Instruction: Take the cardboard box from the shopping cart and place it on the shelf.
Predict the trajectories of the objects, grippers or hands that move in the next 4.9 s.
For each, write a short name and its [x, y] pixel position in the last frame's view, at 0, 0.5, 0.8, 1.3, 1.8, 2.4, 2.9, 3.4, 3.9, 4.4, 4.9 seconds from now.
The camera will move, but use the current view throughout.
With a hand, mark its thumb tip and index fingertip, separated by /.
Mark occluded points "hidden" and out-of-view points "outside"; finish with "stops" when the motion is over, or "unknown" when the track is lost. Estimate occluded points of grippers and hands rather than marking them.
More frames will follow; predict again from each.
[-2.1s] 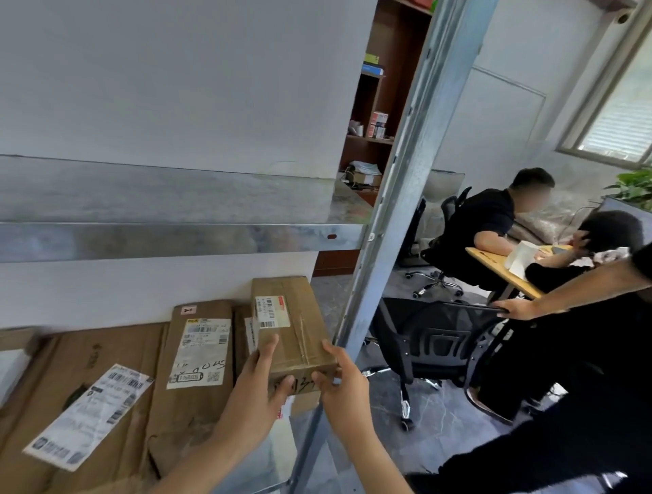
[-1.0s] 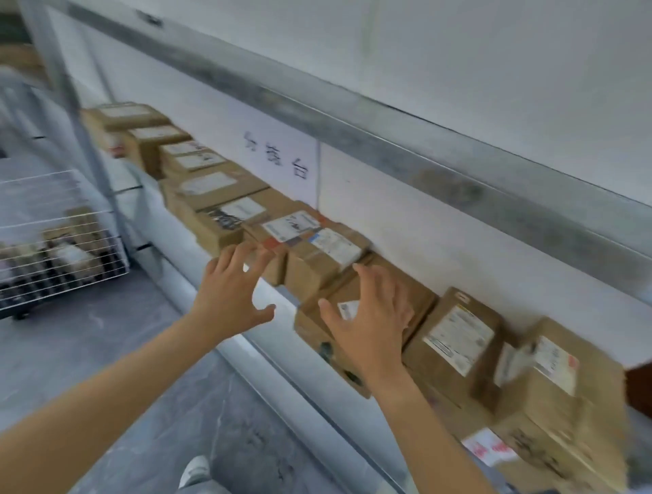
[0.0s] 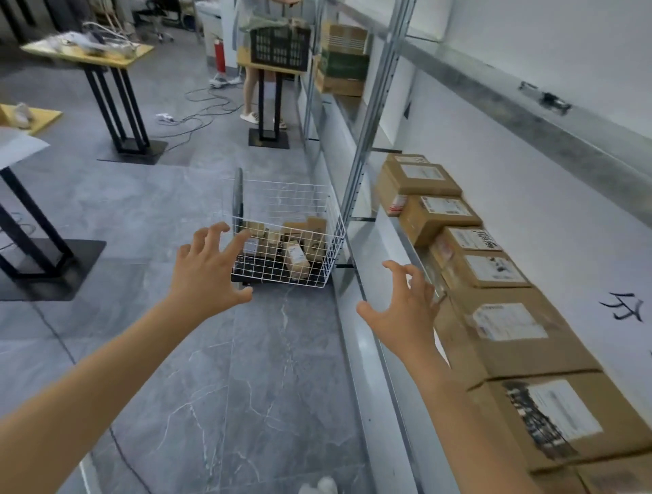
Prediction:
long cardboard box marked 030202: [317, 237] [317, 237] [317, 237] [317, 237] [317, 237] [317, 237] [317, 237] [315, 236] [313, 211] [305, 138] [303, 95]
left hand: [252, 292]/[246, 233] [273, 211]/[264, 169] [291, 182]/[283, 148] [289, 188]/[284, 164] [271, 182]/[272, 164] [275, 209]/[270, 195] [288, 219]/[281, 205] [297, 216]/[290, 203] [295, 197]/[292, 195] [303, 104]/[290, 123] [313, 87]/[289, 75]
right hand: [359, 300]/[384, 263] [331, 203]/[352, 184] [333, 174]/[348, 166] [326, 185]/[337, 178] [311, 180]/[321, 179] [314, 202]/[325, 202] [308, 214]/[324, 211] [305, 219]/[325, 217] [305, 201]/[324, 188] [303, 127]/[309, 127] [310, 87]/[321, 83]

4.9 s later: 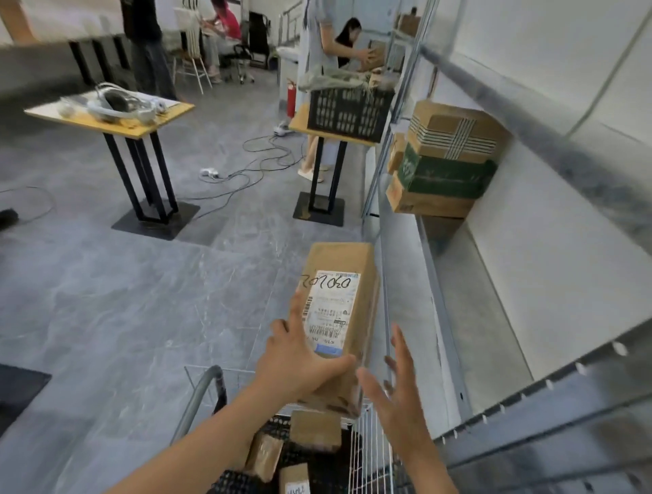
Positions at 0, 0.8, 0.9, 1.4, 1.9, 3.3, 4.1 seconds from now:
long cardboard box marked 030202: [336, 321] [378, 301] [368, 299] [378, 438] hidden hidden hidden
left hand: [361, 359]/[303, 284] [348, 298]/[348, 262] [330, 299]/[338, 260] [283, 418]/[335, 360] unknown
right hand: [350, 372]/[390, 319] [394, 338]/[419, 296] [388, 342]/[423, 296] outside unknown

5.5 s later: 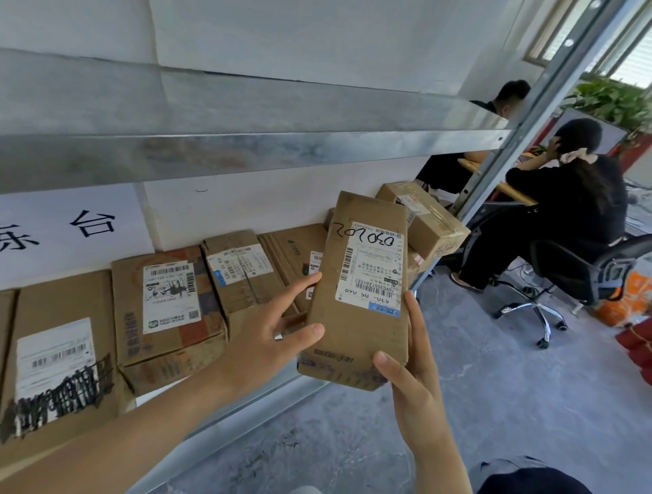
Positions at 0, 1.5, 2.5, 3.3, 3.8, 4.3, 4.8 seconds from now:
long cardboard box marked 030202: [359, 290] [454, 218] [458, 222] hidden hidden hidden hidden
left hand: [325, 329]/[326, 272] [438, 243]/[422, 215] [356, 274]/[349, 250] outside unknown
right hand: [373, 355]/[404, 289] [481, 242]/[448, 218] [465, 229]/[467, 204] outside unknown

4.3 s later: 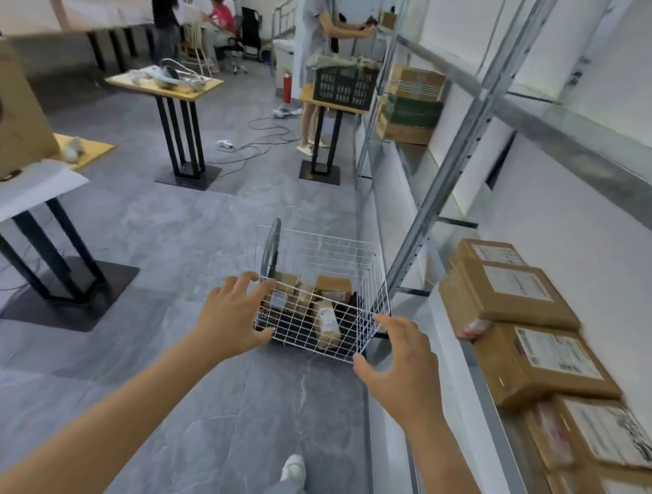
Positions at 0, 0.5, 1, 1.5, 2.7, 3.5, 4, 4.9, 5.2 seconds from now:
narrow cardboard box marked 270585: [327, 323] [327, 323] [327, 323] [327, 323] [326, 323] [335, 290] [352, 200] [372, 158] [393, 171]
left hand: [277, 328]/[274, 278] [308, 254]/[302, 222] [313, 244]/[308, 212] [311, 224]/[310, 200] [329, 317]/[308, 308] [340, 290]/[334, 281] [356, 206]/[343, 190] [350, 169]/[363, 139] [357, 175]/[384, 146]
right hand: [354, 355]/[370, 319] [371, 262]/[378, 241] [368, 252]/[374, 239] [348, 234]/[353, 228] [336, 314]/[343, 312] [341, 283]/[343, 276] [358, 198]/[363, 190] [350, 165]/[385, 150] [357, 180]/[403, 167]

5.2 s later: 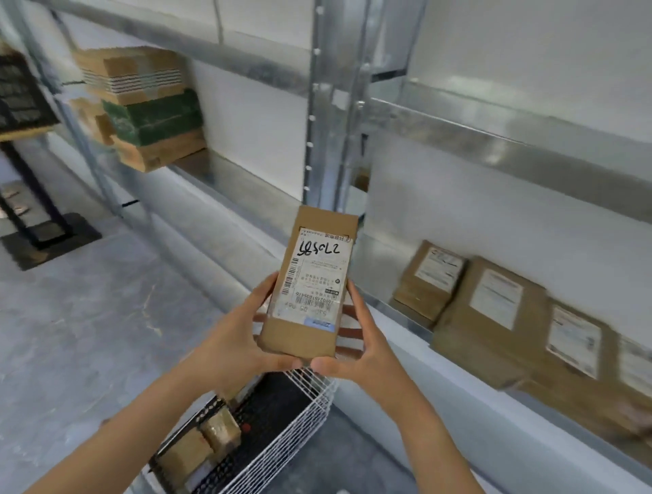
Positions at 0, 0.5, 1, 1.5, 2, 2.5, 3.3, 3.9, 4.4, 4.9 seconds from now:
narrow cardboard box marked 270585: [311, 283] [574, 359] outside outside hidden hidden hidden hidden hidden hidden
left hand: [306, 369]/[284, 267] [542, 449]/[546, 335] outside outside unknown
right hand: [305, 368]/[342, 280] [545, 455]/[619, 370] outside unknown

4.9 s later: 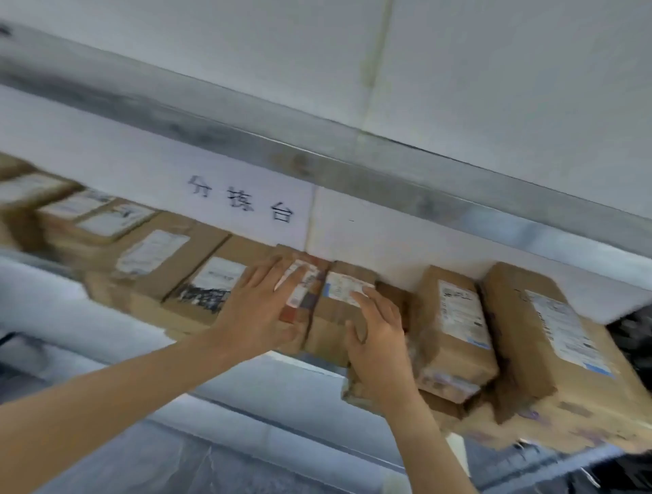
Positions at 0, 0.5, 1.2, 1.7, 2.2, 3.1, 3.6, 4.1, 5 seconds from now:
left hand: [294, 335]/[298, 272] [39, 315]/outside outside outside outside outside outside outside outside
right hand: [353, 328]/[353, 298] [132, 279]/[138, 232] outside outside outside outside outside outside outside

